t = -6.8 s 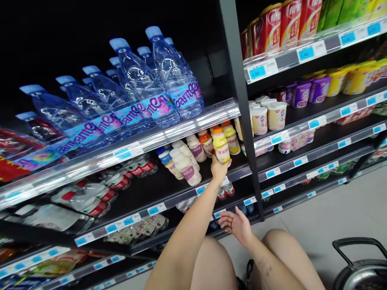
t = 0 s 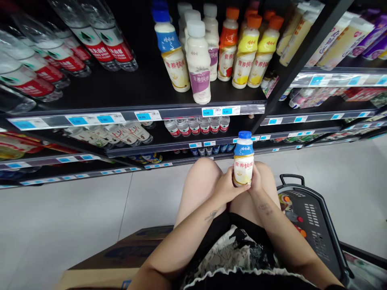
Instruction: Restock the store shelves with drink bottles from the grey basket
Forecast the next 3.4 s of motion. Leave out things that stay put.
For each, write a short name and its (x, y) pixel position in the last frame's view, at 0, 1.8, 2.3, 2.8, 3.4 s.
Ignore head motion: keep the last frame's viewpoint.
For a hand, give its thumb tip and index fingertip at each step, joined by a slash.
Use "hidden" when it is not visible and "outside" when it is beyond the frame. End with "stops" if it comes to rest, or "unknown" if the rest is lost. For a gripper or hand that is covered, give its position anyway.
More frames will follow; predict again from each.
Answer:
cream drink bottle with blue cap: (243, 160) (240, 157) (240, 156) (207, 120) (162, 71)
right hand: (248, 160)/(239, 159) (251, 159)/(239, 162) (251, 160)/(242, 166) (249, 157)/(229, 158) (244, 158)/(226, 160)

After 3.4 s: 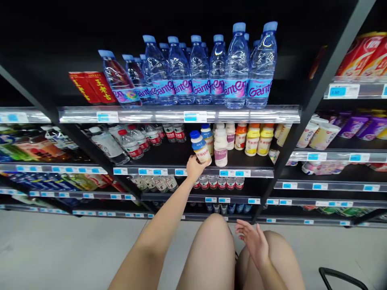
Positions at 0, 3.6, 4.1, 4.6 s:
cream drink bottle with blue cap: hidden (258, 218) (182, 256) (195, 236)
left hand: (209, 160)/(202, 158) (194, 254)/(191, 226) unknown
right hand: (257, 223)/(238, 222) (263, 230)/(271, 222) (175, 267)/(178, 254) (213, 273)/(216, 278)

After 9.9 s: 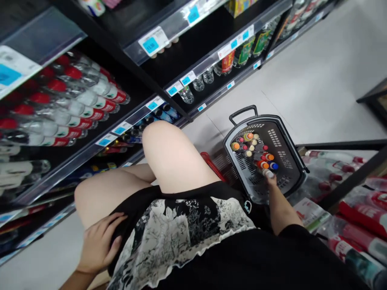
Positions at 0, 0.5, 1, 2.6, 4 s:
white drink bottle with purple label: hidden (257, 177) hidden (89, 222) (136, 193)
left hand: (120, 235)/(126, 218) (124, 231)/(130, 214) (130, 197)/(138, 196) (87, 235)/(141, 196) (141, 221)/(142, 188)

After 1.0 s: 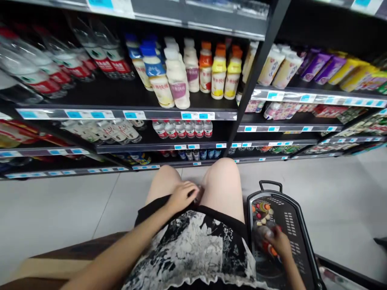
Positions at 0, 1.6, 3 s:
white drink bottle with purple label: hidden (196, 189) (207, 191)
left hand: (199, 191)/(200, 194) (186, 196)/(210, 195) (206, 211)/(209, 190)

